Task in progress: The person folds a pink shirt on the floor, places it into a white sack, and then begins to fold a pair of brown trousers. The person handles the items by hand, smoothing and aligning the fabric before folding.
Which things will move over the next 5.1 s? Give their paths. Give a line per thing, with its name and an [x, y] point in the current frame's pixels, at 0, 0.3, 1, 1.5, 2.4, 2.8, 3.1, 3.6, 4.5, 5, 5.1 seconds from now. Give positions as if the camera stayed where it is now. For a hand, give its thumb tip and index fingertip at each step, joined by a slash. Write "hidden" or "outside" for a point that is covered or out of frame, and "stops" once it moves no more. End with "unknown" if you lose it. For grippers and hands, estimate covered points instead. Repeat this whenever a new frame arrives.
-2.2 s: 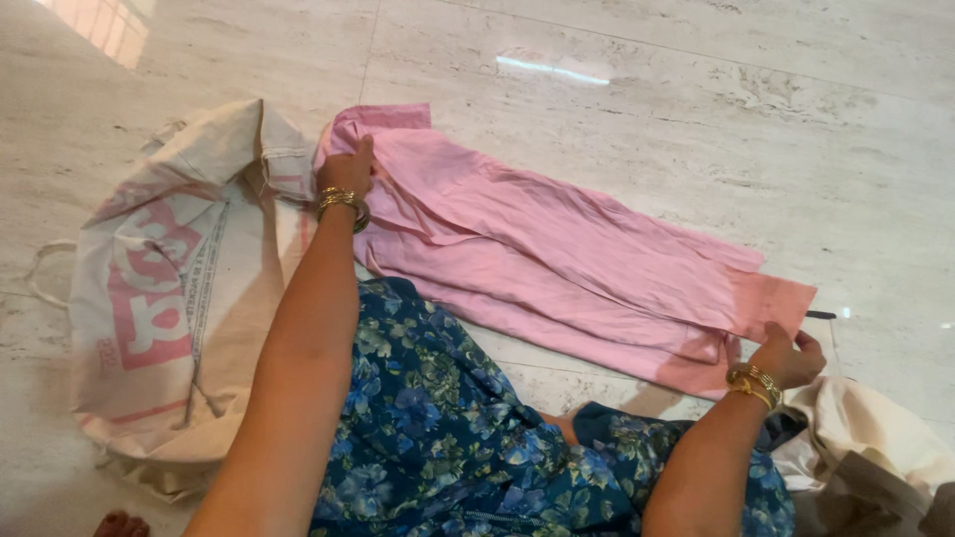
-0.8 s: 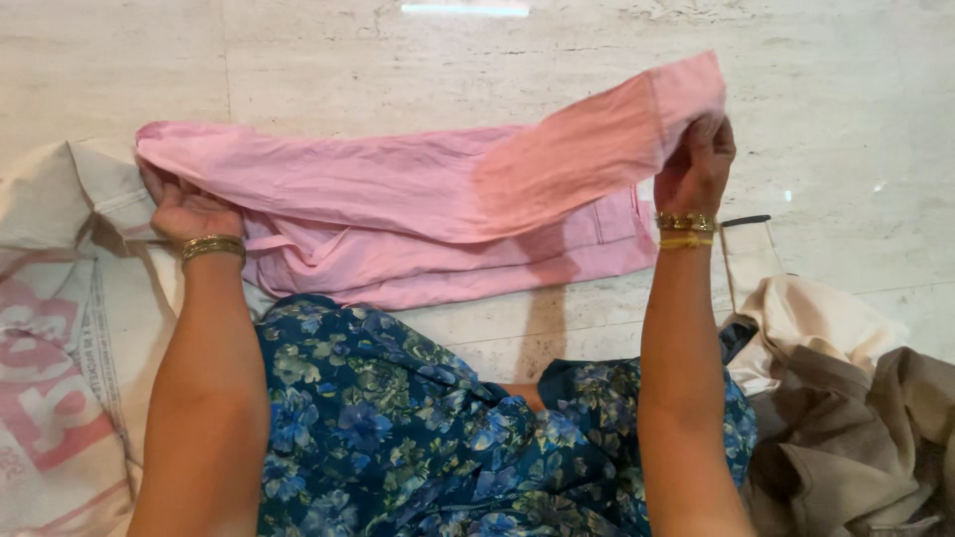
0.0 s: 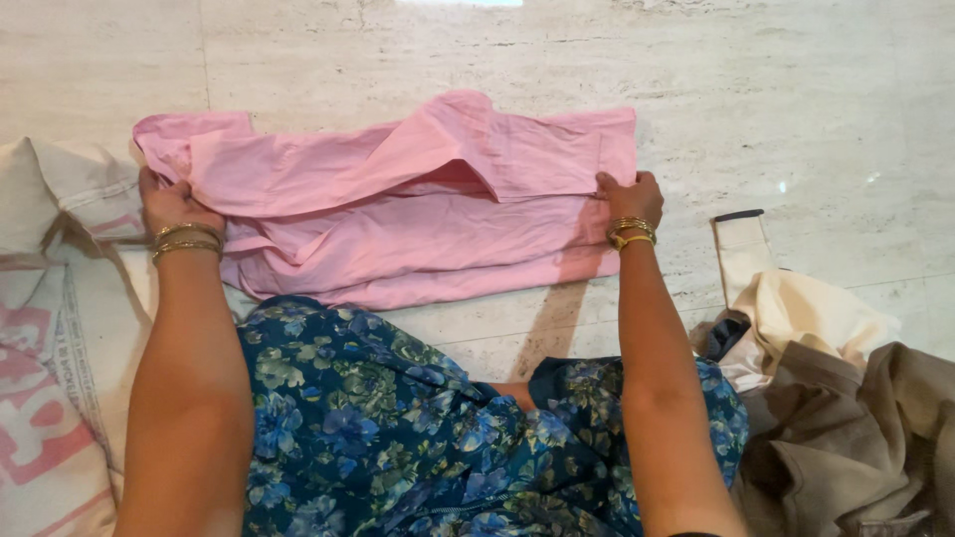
pink long-sleeved shirt: [400, 206] [430, 222] [451, 238] [449, 227] [452, 232] [445, 242] [455, 234] [452, 238] [455, 225] [522, 248] [526, 253]
left hand: [180, 180]/[151, 151] [200, 171]/[159, 131] [299, 142]/[305, 124] [469, 227]/[469, 187] [473, 309]/[463, 224] [456, 315]/[449, 243] [480, 342]/[472, 309] [486, 374]/[485, 345] [476, 366]/[484, 352] stops
right hand: [600, 179]/[631, 184] [652, 217]/[673, 226] [597, 212]/[604, 188] [529, 219]/[551, 184] [507, 262]/[525, 212] [628, 315]/[651, 276] [701, 287]/[705, 306] [656, 288]/[688, 290] [673, 257]/[656, 262] [752, 272]/[761, 251] [728, 266]/[739, 229]

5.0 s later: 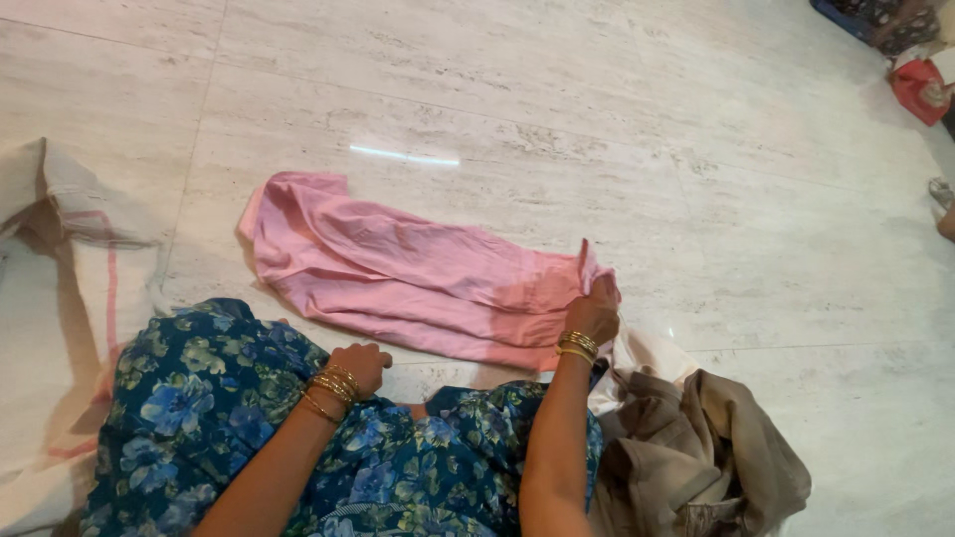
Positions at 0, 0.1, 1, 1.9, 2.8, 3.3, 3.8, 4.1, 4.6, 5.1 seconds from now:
pink long-sleeved shirt: [418, 280] [419, 280] [383, 268] [370, 251] [368, 253] [381, 253] [384, 252] [381, 255] [384, 255] [390, 252]
left hand: [373, 372]/[386, 368] [374, 372]/[386, 369] [354, 342]/[369, 310] [389, 334]/[382, 331] [397, 339]/[388, 312] [389, 328]/[382, 321] [380, 331]/[378, 329] [382, 331]/[375, 325] [380, 334]/[378, 323] [439, 334]/[440, 334]
right hand: [588, 294]/[591, 278] [568, 286]/[570, 257] [495, 339]/[495, 340] [477, 281]/[498, 263] [493, 288]/[500, 282] [511, 309]/[506, 306] [514, 286]/[503, 266] [486, 286]/[484, 285] [463, 293]/[467, 294] [454, 327]/[447, 322]

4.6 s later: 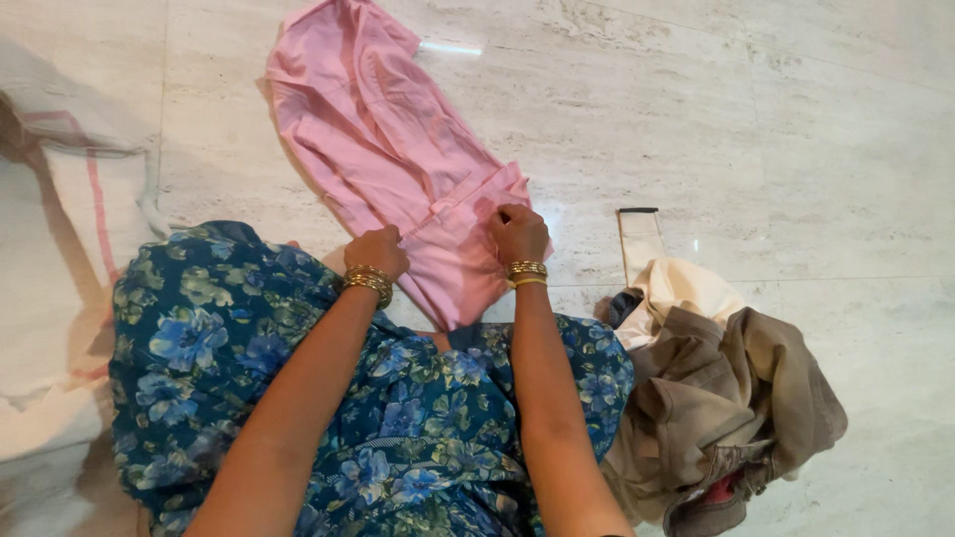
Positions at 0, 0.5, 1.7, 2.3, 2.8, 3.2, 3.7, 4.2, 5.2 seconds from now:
pink long-sleeved shirt: [406, 164] [413, 162] [420, 164] [419, 162] [426, 197] [428, 178] [440, 186] [457, 218] [448, 208]
left hand: [399, 252]/[397, 240] [464, 260]/[465, 261] [504, 166]/[500, 171] [483, 281]/[484, 250] [409, 304]/[437, 280] [441, 350]/[457, 303] [429, 328]/[453, 288] [429, 314]/[440, 309] [423, 232]/[425, 221]
right hand: [492, 214]/[497, 216] [480, 251]/[472, 245] [551, 259]/[552, 253] [484, 239]/[490, 226] [517, 293]/[524, 257] [506, 323]/[501, 266] [524, 294]/[509, 281] [536, 320]/[531, 306] [492, 263]/[496, 235]

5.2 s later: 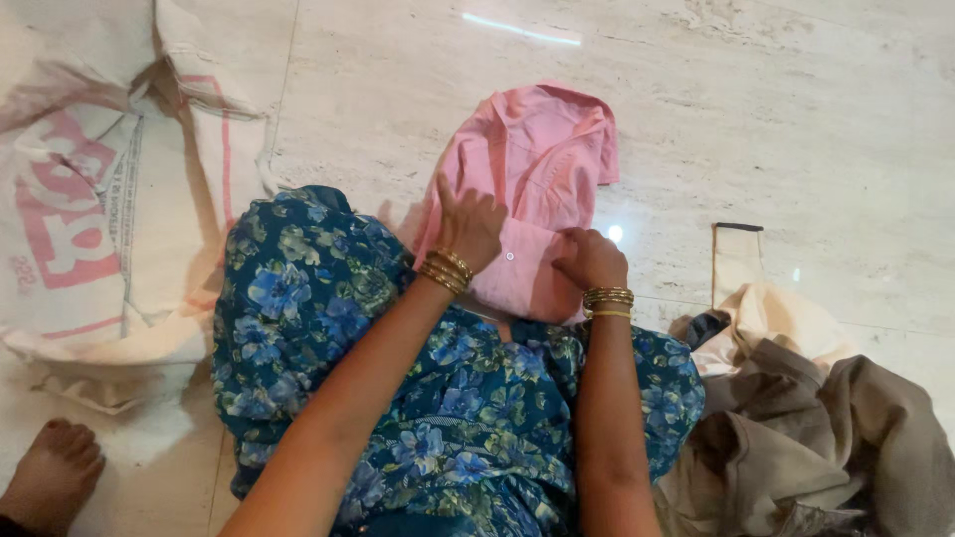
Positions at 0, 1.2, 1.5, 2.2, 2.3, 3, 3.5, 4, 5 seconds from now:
pink long-sleeved shirt: [519, 201] [516, 195] [516, 197] [516, 192] [519, 194] [528, 257] [533, 246] [525, 237] [532, 232]
left hand: [491, 222]/[495, 212] [506, 265]/[506, 227] [509, 267]/[508, 229] [473, 288]/[490, 257] [463, 275]/[477, 252] [472, 222]/[477, 211] [520, 279]/[545, 243] [486, 315]/[529, 246] [502, 304]/[540, 267]
right hand: [557, 262]/[565, 233] [532, 293]/[552, 262] [550, 286]/[564, 245] [550, 293]/[535, 250] [555, 294]/[539, 254] [603, 268]/[597, 256] [569, 227]/[574, 207] [554, 255]/[579, 223] [590, 297]/[582, 277]

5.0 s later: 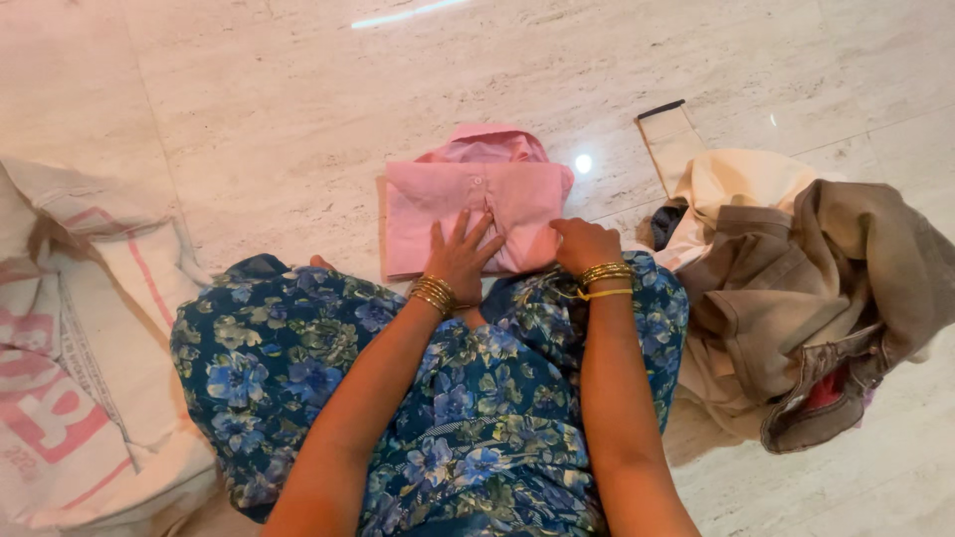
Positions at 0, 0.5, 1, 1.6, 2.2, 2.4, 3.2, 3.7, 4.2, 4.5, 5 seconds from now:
pink long-sleeved shirt: [477, 204] [476, 201] [457, 190] [511, 173] [465, 217] [453, 220] [452, 223] [453, 225] [465, 222] stops
left hand: [479, 284]/[499, 235] [490, 248]/[501, 228] [450, 220]/[460, 192] [483, 184]/[488, 165] [417, 215]/[408, 218] [401, 204]/[396, 189] [453, 214]/[460, 212] [441, 219]/[457, 215] [445, 234]/[459, 229] [440, 221]/[449, 220] [455, 210]/[459, 210]
right hand: [557, 242]/[543, 226] [561, 246]/[554, 225] [568, 230]/[572, 222] [571, 191]/[543, 201] [545, 212]/[545, 200] [505, 236]/[487, 210] [505, 256]/[473, 233] [508, 247]/[483, 231] [499, 241]/[472, 221] [503, 224]/[490, 218] [473, 238]/[481, 216]

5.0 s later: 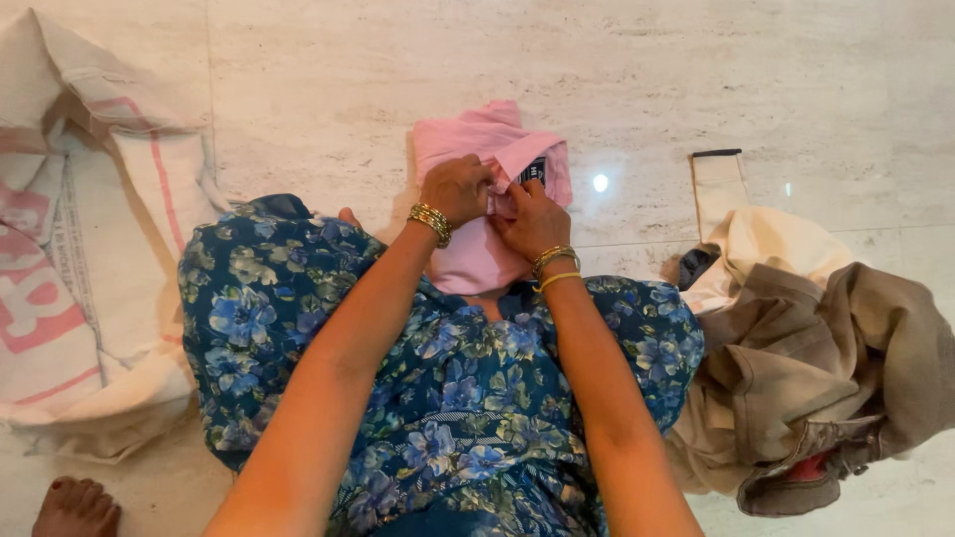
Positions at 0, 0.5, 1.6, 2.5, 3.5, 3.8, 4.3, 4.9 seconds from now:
left hand: [484, 182]/[487, 183] [490, 190]/[497, 186] [501, 188]/[500, 182] [509, 207]/[514, 202] [507, 206]/[501, 210] [505, 198]/[501, 202] [504, 199]/[503, 208] [512, 201]/[514, 200]
right hand: [494, 215]/[508, 195] [497, 208]/[507, 200] [504, 197]/[501, 194] [513, 206]/[515, 201] [506, 203]/[507, 197] [505, 201]/[505, 194] [506, 200]/[505, 195] [513, 196]/[515, 194]

